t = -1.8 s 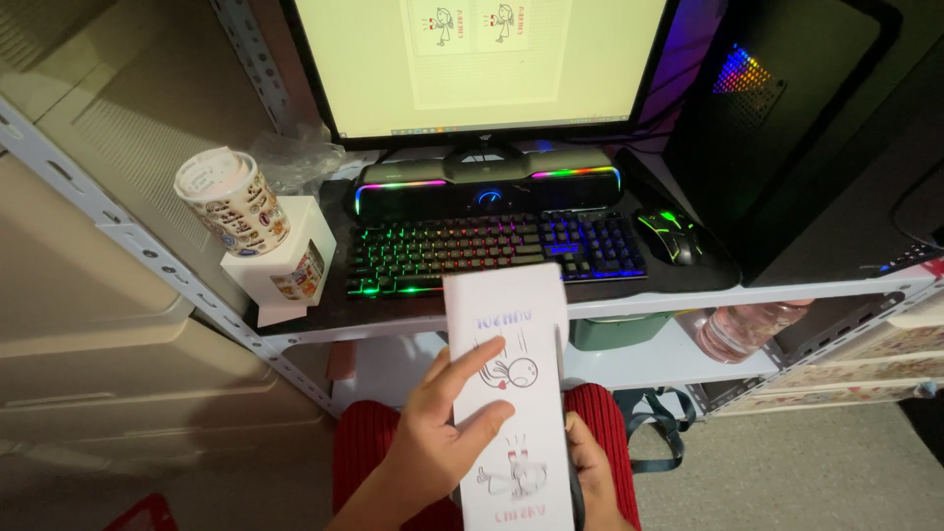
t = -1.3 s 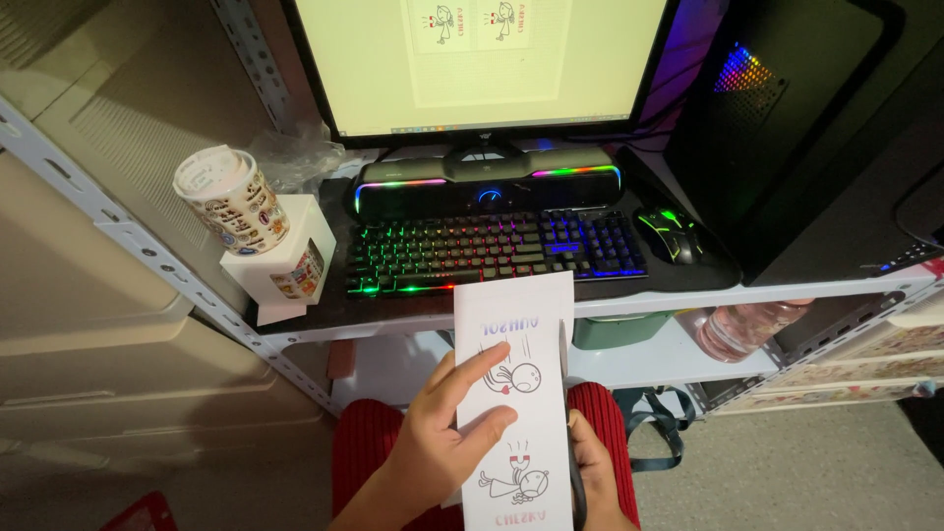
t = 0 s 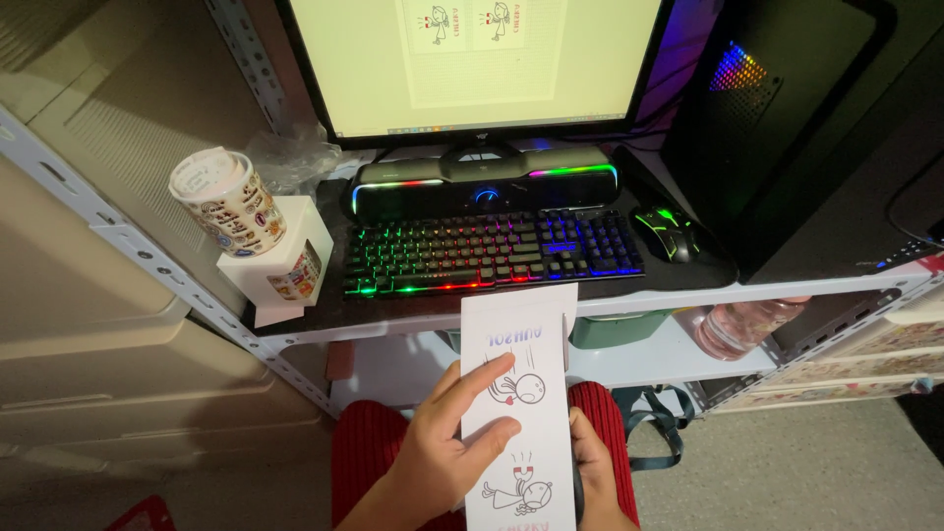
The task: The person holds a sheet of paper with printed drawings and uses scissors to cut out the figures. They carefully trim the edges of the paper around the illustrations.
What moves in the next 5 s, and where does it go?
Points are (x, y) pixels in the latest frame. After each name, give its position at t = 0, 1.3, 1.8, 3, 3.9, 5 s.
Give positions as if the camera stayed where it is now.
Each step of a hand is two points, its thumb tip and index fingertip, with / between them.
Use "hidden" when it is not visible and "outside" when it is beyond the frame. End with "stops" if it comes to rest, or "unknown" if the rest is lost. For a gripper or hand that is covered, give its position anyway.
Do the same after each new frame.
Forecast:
white paper sheet with printed drawings: (518, 416) (518, 417) (450, 398) (499, 476) (426, 407) (345, 375)
black scissors: (574, 457) (571, 447) (578, 414) (596, 416) (609, 398) (504, 433)
left hand: (509, 422)/(507, 359) (512, 434)/(511, 374) (450, 407)/(448, 351) (465, 473)/(503, 424) (499, 448)/(492, 402) (437, 370)/(440, 389)
right hand: (531, 448)/(533, 427) (536, 446)/(551, 437) (552, 441)/(568, 404) (566, 448)/(578, 394) (555, 434)/(577, 377) (509, 500)/(480, 433)

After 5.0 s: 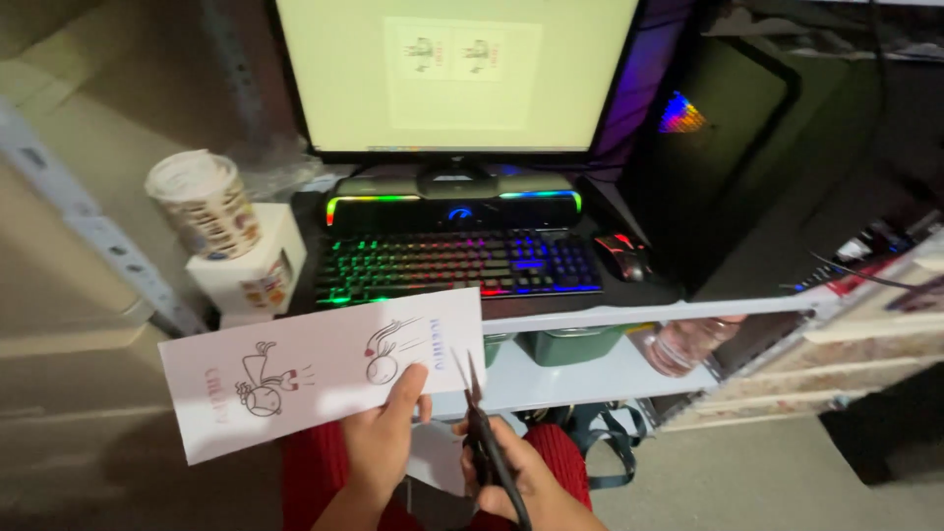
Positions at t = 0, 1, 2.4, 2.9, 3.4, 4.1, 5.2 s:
left hand: (418, 368)/(420, 386) (447, 375)/(444, 417) (446, 376)/(445, 414) (443, 375)/(445, 413) (442, 373)/(450, 410) (441, 377)/(437, 362) (437, 370)/(445, 362)
right hand: (487, 486)/(456, 431) (501, 479)/(475, 426) (498, 486)/(472, 429) (500, 484)/(473, 428) (498, 488)/(473, 432) (500, 487)/(469, 436) (514, 476)/(462, 436)

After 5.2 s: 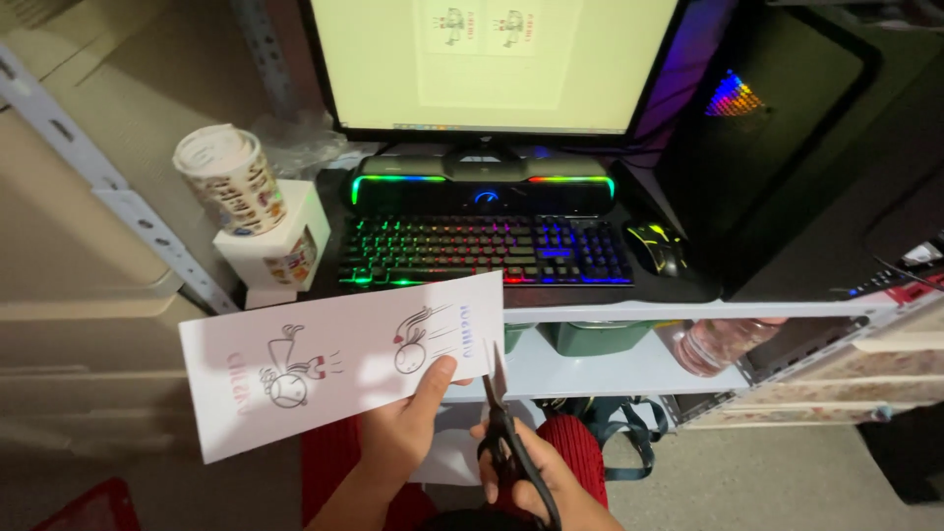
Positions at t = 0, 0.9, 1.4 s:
left hand: (446, 362)/(455, 353) (446, 366)/(448, 330) (448, 367)/(451, 346)

